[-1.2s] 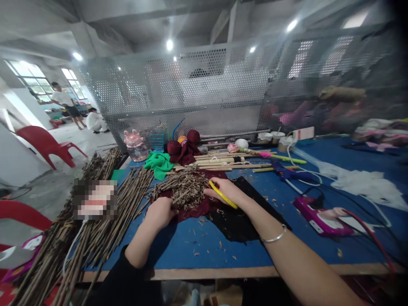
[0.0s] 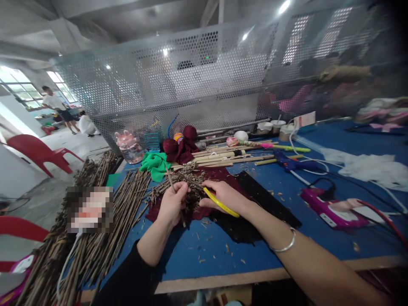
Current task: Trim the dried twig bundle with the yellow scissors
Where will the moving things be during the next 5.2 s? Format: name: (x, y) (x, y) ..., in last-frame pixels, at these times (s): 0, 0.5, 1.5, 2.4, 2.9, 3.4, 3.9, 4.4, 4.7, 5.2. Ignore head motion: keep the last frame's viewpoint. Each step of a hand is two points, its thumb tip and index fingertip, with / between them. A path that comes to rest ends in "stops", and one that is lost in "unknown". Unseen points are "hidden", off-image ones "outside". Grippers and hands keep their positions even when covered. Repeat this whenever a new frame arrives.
yellow-handled scissors: (217, 201) (219, 199) (217, 201) (217, 202) (223, 188) (226, 192) (226, 193) (225, 191) (219, 194) (212, 201)
dried twig: (176, 196) (173, 196) (172, 193) (173, 192) (170, 185) (165, 178) (167, 183) (156, 180) (187, 200) (205, 211)
left hand: (189, 183)/(187, 188) (189, 187)/(182, 185) (188, 185)/(177, 190) (186, 185)/(186, 191) (181, 182)/(181, 180) (177, 174)/(176, 177) (180, 181)/(179, 180) (163, 173)/(166, 174) (188, 182)/(191, 187) (201, 191)/(202, 191)
right hand: (199, 204)/(200, 190) (201, 201)/(203, 190) (200, 206)/(202, 194) (198, 206)/(207, 202) (205, 184)/(213, 185) (207, 191)/(211, 183) (206, 195)/(210, 186) (206, 190)/(211, 180) (201, 191)/(204, 177) (198, 207)/(199, 180)

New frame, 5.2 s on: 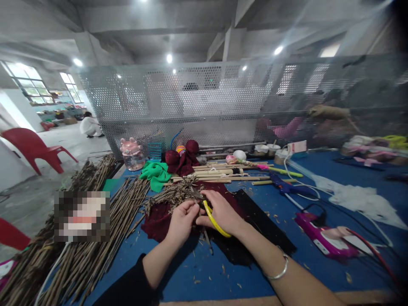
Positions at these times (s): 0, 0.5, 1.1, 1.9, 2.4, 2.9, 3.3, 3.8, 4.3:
left hand: (202, 205)/(202, 205) (200, 206)/(202, 204) (198, 205)/(198, 211) (197, 206)/(195, 212) (196, 204)/(197, 208) stops
right hand: (197, 221)/(199, 194) (195, 219)/(198, 198) (194, 214)/(199, 208) (193, 219)/(198, 206) (193, 218)/(199, 202) (192, 220)/(197, 203) (192, 217)/(200, 208) (193, 219)/(200, 204) (194, 223)/(197, 202)

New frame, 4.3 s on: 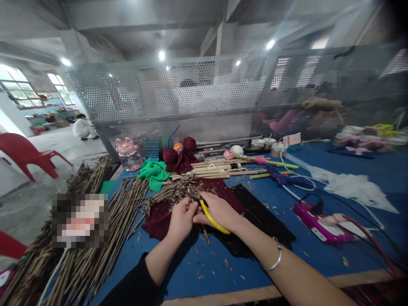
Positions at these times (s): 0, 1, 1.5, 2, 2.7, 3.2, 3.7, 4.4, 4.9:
right hand: (195, 220)/(197, 199) (192, 214)/(199, 201) (193, 213)/(200, 206) (196, 216)/(199, 198) (193, 217)/(196, 200) (194, 215)/(200, 207) (194, 211)/(202, 205) (193, 218)/(199, 208) (194, 210)/(201, 207)

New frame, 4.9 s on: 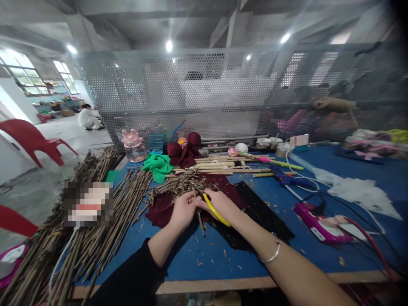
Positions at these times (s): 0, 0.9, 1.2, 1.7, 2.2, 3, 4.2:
left hand: (204, 197)/(203, 195) (204, 195)/(204, 198) (202, 194)/(204, 197) (200, 192)/(202, 193) (196, 190)/(197, 203) (199, 191)/(203, 195) (201, 194)/(202, 199)
right hand: (196, 202)/(204, 200) (195, 209)/(200, 196) (195, 207)/(201, 199) (198, 204)/(204, 195) (197, 207)/(201, 189) (195, 210)/(199, 187) (196, 213)/(200, 188)

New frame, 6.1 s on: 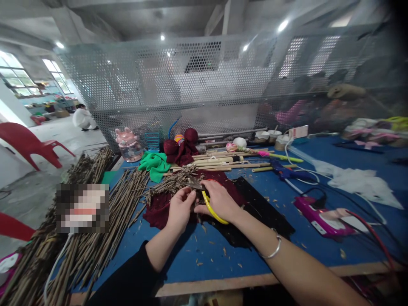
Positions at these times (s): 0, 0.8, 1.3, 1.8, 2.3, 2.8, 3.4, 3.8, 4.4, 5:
left hand: (197, 192)/(194, 189) (199, 194)/(197, 195) (198, 194)/(197, 193) (198, 193)/(195, 192) (196, 191)/(194, 190) (200, 194)/(195, 193) (198, 192)/(199, 194) (200, 193)/(200, 197) (199, 193)/(197, 196) (198, 193)/(195, 196)
right hand: (196, 209)/(200, 185) (194, 209)/(199, 188) (194, 207)/(201, 195) (193, 208)/(200, 194) (195, 205)/(201, 192) (192, 211)/(198, 186) (193, 207)/(198, 188) (194, 210)/(198, 187) (195, 206)/(201, 197) (195, 208)/(201, 192)

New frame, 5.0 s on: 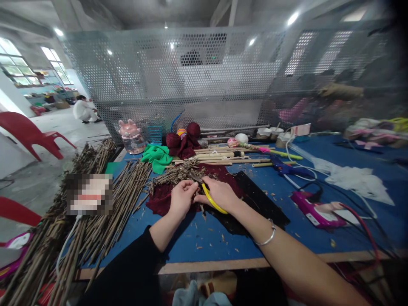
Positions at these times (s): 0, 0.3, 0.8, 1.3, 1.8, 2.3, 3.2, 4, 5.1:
yellow-handled scissors: (209, 198) (210, 199) (209, 199) (214, 193) (209, 196) (209, 197) (209, 197) (209, 197) (219, 188)
dried twig: (200, 201) (201, 203) (199, 201) (188, 186) (197, 193) (199, 192) (198, 194) (198, 195) (205, 165)
left hand: (200, 183)/(196, 186) (201, 184)/(195, 188) (200, 183)/(193, 189) (190, 182)/(191, 182) (201, 183)/(198, 181) (202, 185)/(198, 184) (200, 184)/(196, 185) (201, 184)/(195, 185) (187, 172)/(185, 174)
right hand: (196, 198)/(202, 183) (195, 198)/(202, 186) (195, 196)/(205, 190) (199, 188)/(206, 180) (196, 194)/(201, 176) (195, 196)/(201, 174) (194, 195)/(200, 185) (196, 198)/(200, 179) (203, 183)/(208, 172)

